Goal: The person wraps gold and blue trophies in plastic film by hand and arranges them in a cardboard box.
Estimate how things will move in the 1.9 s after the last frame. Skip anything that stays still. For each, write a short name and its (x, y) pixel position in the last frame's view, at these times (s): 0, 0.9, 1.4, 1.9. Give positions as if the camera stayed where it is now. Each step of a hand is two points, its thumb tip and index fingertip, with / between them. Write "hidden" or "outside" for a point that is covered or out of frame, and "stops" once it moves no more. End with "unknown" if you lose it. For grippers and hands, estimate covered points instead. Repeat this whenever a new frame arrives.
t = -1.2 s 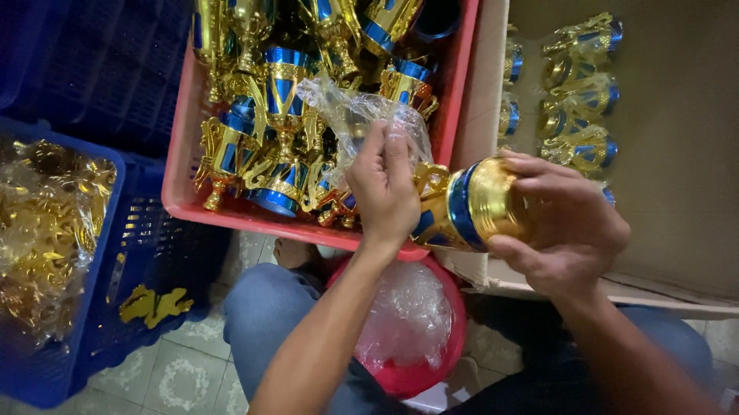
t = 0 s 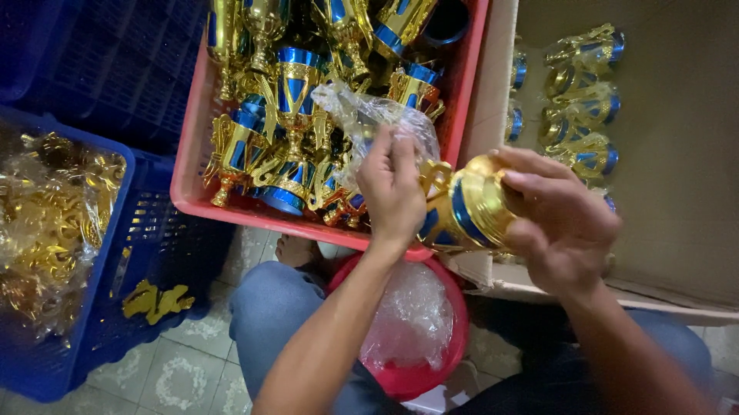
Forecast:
gold and blue trophy: (465, 206) (514, 187) (437, 192) (420, 183)
clear plastic bag: (376, 127) (412, 151) (391, 152) (379, 139)
left hand: (403, 136)/(420, 151) (426, 138)/(415, 140) (393, 133)/(383, 149) (409, 148)/(410, 152)
right hand: (514, 232)/(513, 181) (470, 210)/(601, 205) (410, 218)/(450, 189) (411, 214)/(404, 180)

